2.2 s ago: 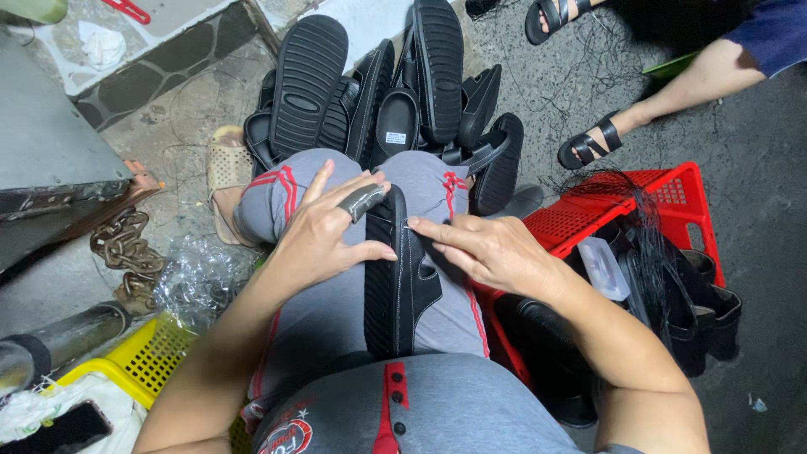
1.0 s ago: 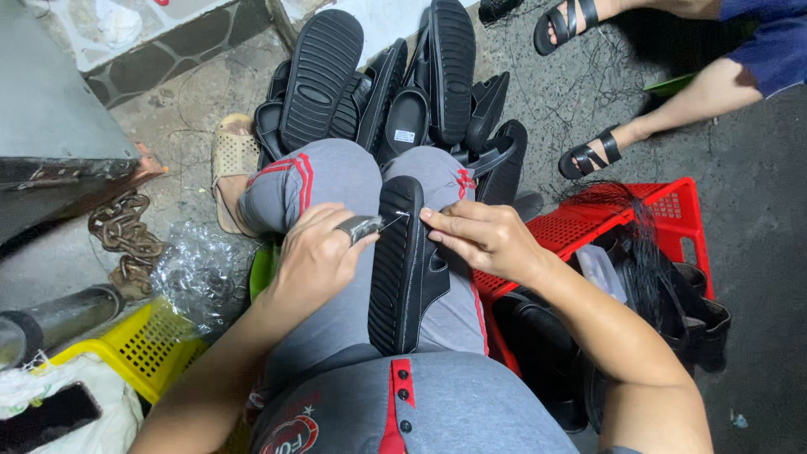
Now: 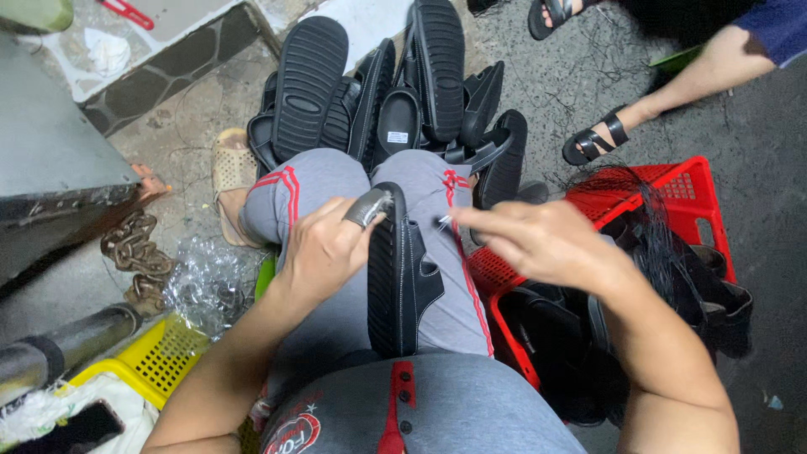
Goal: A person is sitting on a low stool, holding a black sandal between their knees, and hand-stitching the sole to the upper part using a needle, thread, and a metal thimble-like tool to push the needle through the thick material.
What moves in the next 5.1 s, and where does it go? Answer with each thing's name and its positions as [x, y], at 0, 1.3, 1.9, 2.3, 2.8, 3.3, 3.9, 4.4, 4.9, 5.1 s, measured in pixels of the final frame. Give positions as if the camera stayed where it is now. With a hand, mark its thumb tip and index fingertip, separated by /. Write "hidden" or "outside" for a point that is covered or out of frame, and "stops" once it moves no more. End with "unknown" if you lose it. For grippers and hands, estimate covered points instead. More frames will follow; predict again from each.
black sandal with white stitching: [397, 272] [403, 279] [400, 275] [400, 275] [396, 279] [395, 271] [406, 254] stops
wooden-handled stitching awl: [464, 227] [436, 243] [466, 278] [460, 258] [456, 264] [443, 243] [447, 112] [345, 100] [336, 119] [331, 130]
strand of black thread: hidden [416, 228] [427, 254] [385, 231] [398, 214] [397, 157] hidden hidden hidden hidden
left hand: [378, 216]/[367, 222] [401, 219]/[362, 247] [390, 219]/[356, 243] [359, 242]/[361, 243] [394, 145]/[403, 163] [392, 30]/[395, 55] [192, 108]/[198, 116] [137, 35]/[156, 60] [139, 12]/[143, 47] [139, 12]/[141, 46]
right hand: [484, 234]/[451, 217] [442, 252]/[434, 240] [479, 300]/[469, 301] [419, 259]/[431, 242] [428, 248]/[418, 244] [423, 234]/[413, 229] [436, 134]/[437, 91] [344, 115]/[339, 96] [342, 127]/[330, 89] [342, 129]/[338, 105]

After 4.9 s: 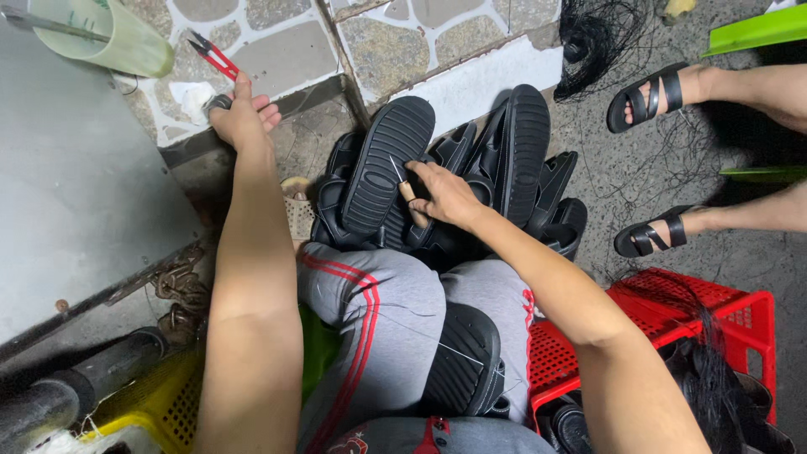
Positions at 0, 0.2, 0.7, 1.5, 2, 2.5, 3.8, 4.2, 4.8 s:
black sandal with white stitching: [464, 363] [464, 363] [464, 363] [464, 363] [451, 394] [447, 387] [454, 399] stops
red thread snips: [216, 57] [216, 57] [216, 57] [307, 86] [638, 395] [555, 443] [528, 407] [569, 383] [527, 433]
strand of black thread: hidden hidden hidden hidden hidden hidden [507, 381] [494, 380] [475, 379]
left hand: [241, 72]/[233, 97] [241, 71]/[231, 96] [233, 86]/[230, 101] [295, 104]/[290, 107] [524, 423]/[523, 400] [517, 388]/[512, 383] [523, 360]/[524, 352] [500, 394]/[466, 355] [463, 377]/[461, 385]
right hand: [413, 205]/[408, 165] [411, 204]/[413, 180] [455, 162]/[460, 159] [488, 194]/[487, 188] [598, 375]/[602, 327] [512, 421]/[522, 391] [509, 392]/[512, 375] [537, 368]/[544, 342] [523, 418]/[519, 391]

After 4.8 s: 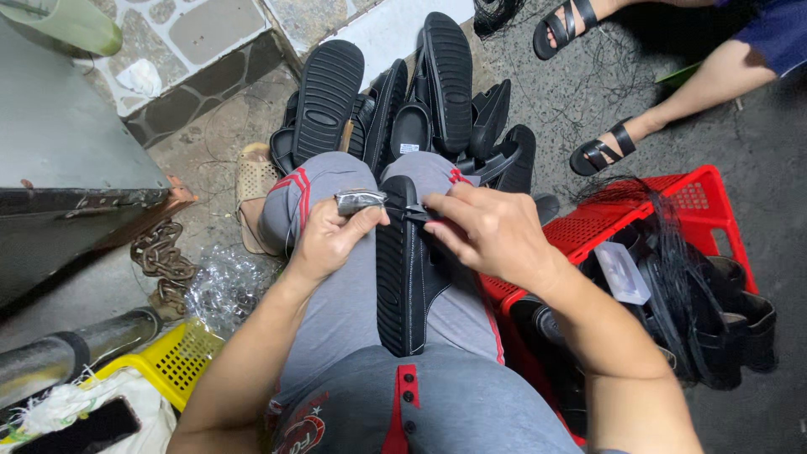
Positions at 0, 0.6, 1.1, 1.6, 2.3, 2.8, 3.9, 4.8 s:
black sandal with white stitching: [406, 270] [406, 270] [406, 266] [398, 179] [401, 251] [383, 238] [383, 238] [389, 240]
wooden-handled stitching awl: [347, 136] [347, 136] [347, 136] [347, 136] [347, 136] [347, 136] [343, 143] [365, 141]
red thread snips: [421, 216] [418, 195] [416, 180] [435, 330] [383, 209] [343, 117] [205, 53] [204, 66]
left hand: [381, 211]/[384, 225] [383, 214]/[385, 227] [218, 205]/[194, 219] [346, 308]/[350, 196] [391, 352]/[371, 330] [297, 165]/[280, 125] [213, 67]/[204, 81] [333, 304]/[324, 263]
right hand: [429, 223]/[424, 205] [421, 226]/[417, 224] [389, 196]/[427, 197] [401, 294]/[409, 273] [481, 247]/[475, 260] [339, 93]/[315, 89] [346, 129]/[353, 122] [370, 128]/[367, 123]

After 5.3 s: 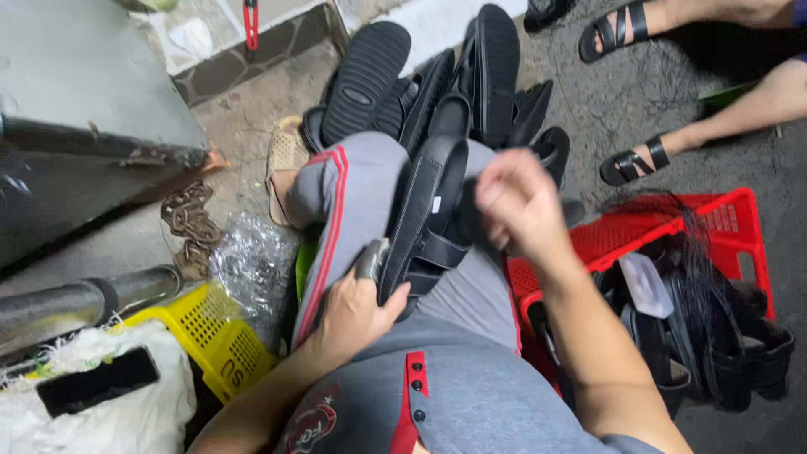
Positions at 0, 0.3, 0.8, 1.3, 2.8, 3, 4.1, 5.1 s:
black sandal with white stitching: [424, 221] [413, 228] [423, 226] [423, 225] [424, 225] [422, 225] [439, 225] [460, 220]
wooden-handled stitching awl: [424, 204] [441, 274] [486, 296] [456, 307] [454, 314] [453, 313] [452, 311] hidden
left hand: [406, 288]/[383, 243] [410, 302]/[388, 257] [433, 335]/[416, 260] [426, 324]/[414, 249] [436, 326]/[421, 260] [435, 324]/[418, 259] [440, 316]/[429, 253] [410, 336]/[408, 293]
right hand: [484, 191]/[481, 178] [421, 274]/[421, 255] [468, 304]/[470, 264] [428, 320]/[443, 255] [457, 336]/[439, 304] [458, 333]/[440, 302] [463, 316]/[437, 298] [470, 337]/[453, 310]

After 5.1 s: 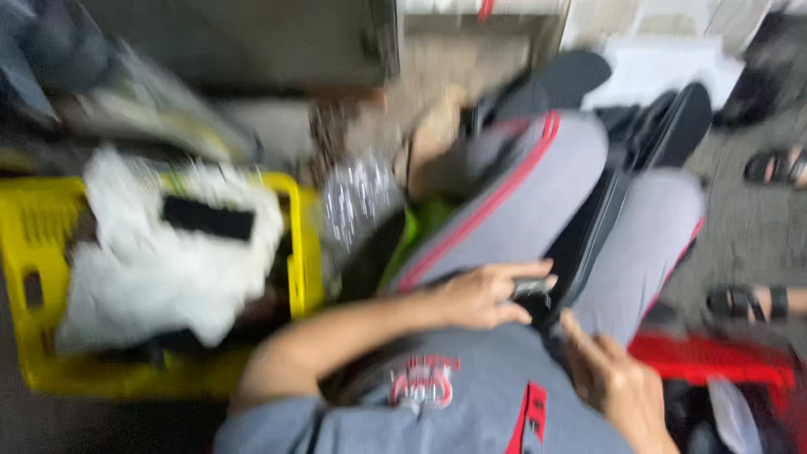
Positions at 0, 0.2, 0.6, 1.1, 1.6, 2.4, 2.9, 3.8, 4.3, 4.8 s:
black sandal with white stitching: [583, 252] [549, 238] [554, 238] [562, 237] stops
wooden-handled stitching awl: hidden hidden hidden hidden [604, 358] [592, 331] [585, 314] [566, 311] [565, 316] [658, 378]
strand of black thread: hidden hidden [391, 25] [478, 121] [531, 179] [602, 189] [576, 295] [463, 253] [461, 249] [570, 313]
left hand: [526, 317]/[549, 276] [434, 147]/[438, 157] [416, 46]/[387, 30] [464, 141]/[468, 117] [352, 237]/[352, 239] [570, 280]/[573, 273] [563, 291]/[564, 291] [547, 286]/[546, 284] [539, 298]/[544, 285] [533, 301]/[540, 284]
right hand: [568, 354]/[568, 319] [559, 325]/[558, 296] unknown

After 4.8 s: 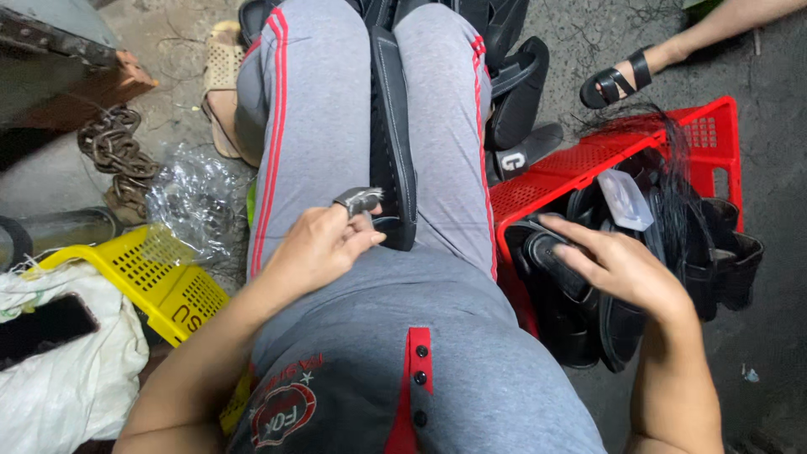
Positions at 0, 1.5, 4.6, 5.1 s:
wooden-handled stitching awl: [536, 227] [525, 128] [446, 225] [453, 229]
strand of black thread: [422, 224] [384, 207] [331, 231] [331, 157]
left hand: [378, 238]/[378, 216] [312, 249]/[309, 268] unknown
right hand: [547, 262]/[529, 234] [468, 131]/[474, 122] [410, 239]/[409, 236] [414, 235]/[410, 229]

